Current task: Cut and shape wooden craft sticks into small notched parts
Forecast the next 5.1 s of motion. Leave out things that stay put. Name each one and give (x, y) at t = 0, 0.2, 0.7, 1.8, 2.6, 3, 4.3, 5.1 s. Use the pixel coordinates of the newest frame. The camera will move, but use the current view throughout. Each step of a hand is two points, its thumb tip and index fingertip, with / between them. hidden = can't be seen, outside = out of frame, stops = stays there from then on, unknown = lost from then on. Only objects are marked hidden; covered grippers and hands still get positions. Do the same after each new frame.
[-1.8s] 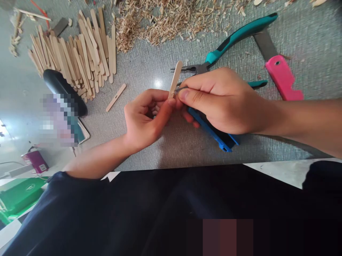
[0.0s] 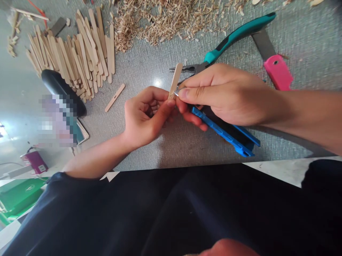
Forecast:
blue and black utility knife: (216, 124) (216, 124) (215, 125) (209, 125) (202, 124) stops
left hand: (182, 102)/(172, 107) (182, 103)/(172, 107) (182, 104)/(172, 107) (187, 100)/(172, 111) (189, 97)/(170, 111) (193, 101)/(173, 111) (187, 96)/(169, 103) (181, 93)/(169, 104)
right hand: (159, 90)/(186, 116) (158, 83)/(185, 115) (160, 92)/(184, 116) (159, 94)/(183, 117) (159, 90)/(186, 116) (159, 91)/(187, 117) (159, 94)/(186, 115) (171, 95)/(182, 117)

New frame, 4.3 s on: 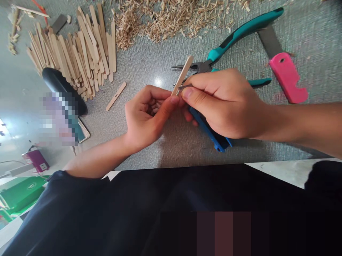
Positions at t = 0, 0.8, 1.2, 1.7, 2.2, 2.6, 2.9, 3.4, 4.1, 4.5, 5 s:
blue and black utility knife: (205, 124) (206, 125) (207, 125) (209, 127) (213, 123) (211, 122) (210, 122) (210, 123) (210, 126) (211, 130) (214, 126)
left hand: (190, 95)/(171, 102) (184, 92)/(171, 103) (182, 94)/(172, 105) (182, 96)/(173, 109) (186, 100)/(170, 108) (183, 91)/(169, 103) (184, 92)/(167, 103) (181, 92)/(167, 104) (186, 95)/(171, 103) (182, 99)/(171, 106) (186, 101)/(171, 106)
right hand: (161, 93)/(188, 114) (173, 94)/(184, 117) (173, 92)/(190, 114) (174, 95)/(192, 116) (172, 93)/(187, 114) (165, 95)/(186, 113) (170, 93)/(184, 110) (168, 94)/(184, 111) (171, 94)/(187, 116) (173, 98)/(189, 120) (169, 99)/(186, 118)

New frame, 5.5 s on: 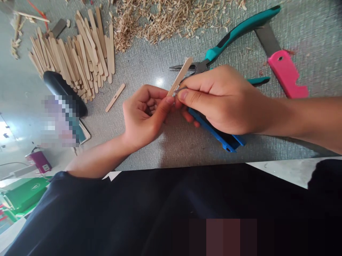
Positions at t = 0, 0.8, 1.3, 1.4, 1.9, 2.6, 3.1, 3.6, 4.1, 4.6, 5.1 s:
left hand: (183, 94)/(169, 104) (182, 94)/(169, 104) (184, 90)/(169, 103) (184, 90)/(169, 103) (185, 95)/(169, 102) (182, 93)/(169, 103) (183, 95)/(168, 103) (182, 94)/(170, 101) (184, 96)/(171, 102) (178, 93)/(172, 103) (181, 102)/(164, 82)
right hand: (171, 95)/(185, 116) (171, 94)/(184, 117) (167, 94)/(184, 112) (167, 93)/(185, 112) (170, 90)/(183, 110) (165, 95)/(186, 113) (171, 94)/(185, 114) (170, 92)/(182, 110) (170, 92)/(183, 108) (169, 94)/(187, 115) (167, 99)/(185, 119)

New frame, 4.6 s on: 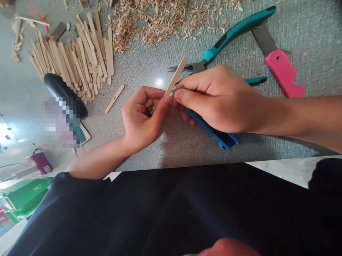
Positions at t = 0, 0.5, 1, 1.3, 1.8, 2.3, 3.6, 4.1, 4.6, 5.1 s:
left hand: (176, 94)/(170, 103) (179, 102)/(162, 83) (180, 103)/(159, 84) (179, 107)/(160, 84) (181, 103)/(161, 81) (182, 113)/(161, 84) (178, 106)/(165, 84) (181, 97)/(169, 102) (181, 101)/(171, 106) (185, 99)/(172, 106)

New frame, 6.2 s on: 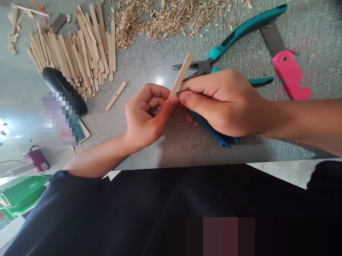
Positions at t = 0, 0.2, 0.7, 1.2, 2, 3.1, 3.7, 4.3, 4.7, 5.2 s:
wooden craft stick: (181, 77) (180, 78) (180, 77) (167, 82) (158, 113) (159, 112) (158, 110) (157, 108) (157, 108) (151, 102)
blue and black utility knife: (206, 124) (206, 124) (207, 120) (214, 100) (182, 116) (177, 113) (175, 114) (173, 113) (172, 111) (180, 113)
left hand: (186, 95)/(168, 102) (188, 96)/(169, 103) (168, 85)/(170, 97) (158, 87)/(163, 94) (144, 118)/(149, 120) (151, 119)/(149, 123) (152, 119)/(147, 124) (151, 120)/(146, 122) (149, 120)/(150, 122) (146, 113)/(146, 116)
right hand: (172, 96)/(192, 117) (171, 96)/(191, 117) (174, 88)/(179, 105) (187, 106)/(169, 85) (165, 125)/(181, 108) (162, 122)/(182, 112) (160, 121)/(178, 110) (158, 120)/(175, 109) (163, 116)/(179, 103) (167, 119)/(184, 107)

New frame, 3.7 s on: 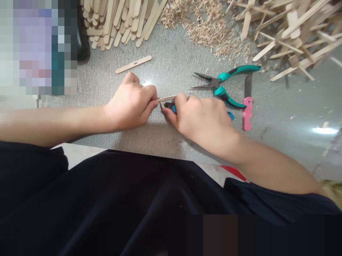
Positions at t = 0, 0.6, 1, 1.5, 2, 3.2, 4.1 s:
wooden craft stick: (164, 99) (164, 97) (163, 97) (162, 88) (164, 97) (163, 99) (163, 96)
left hand: (155, 104)/(149, 106) (153, 105)/(148, 105) (153, 103)/(150, 107) (153, 96)/(149, 99) (151, 95)/(148, 103) (154, 101)/(146, 105) (155, 102)/(145, 106)
right hand: (161, 110)/(177, 108) (158, 109)/(175, 106) (165, 106)/(179, 103) (168, 109)/(181, 108) (167, 106)/(181, 108) (163, 107)/(177, 107) (162, 104)/(173, 106)

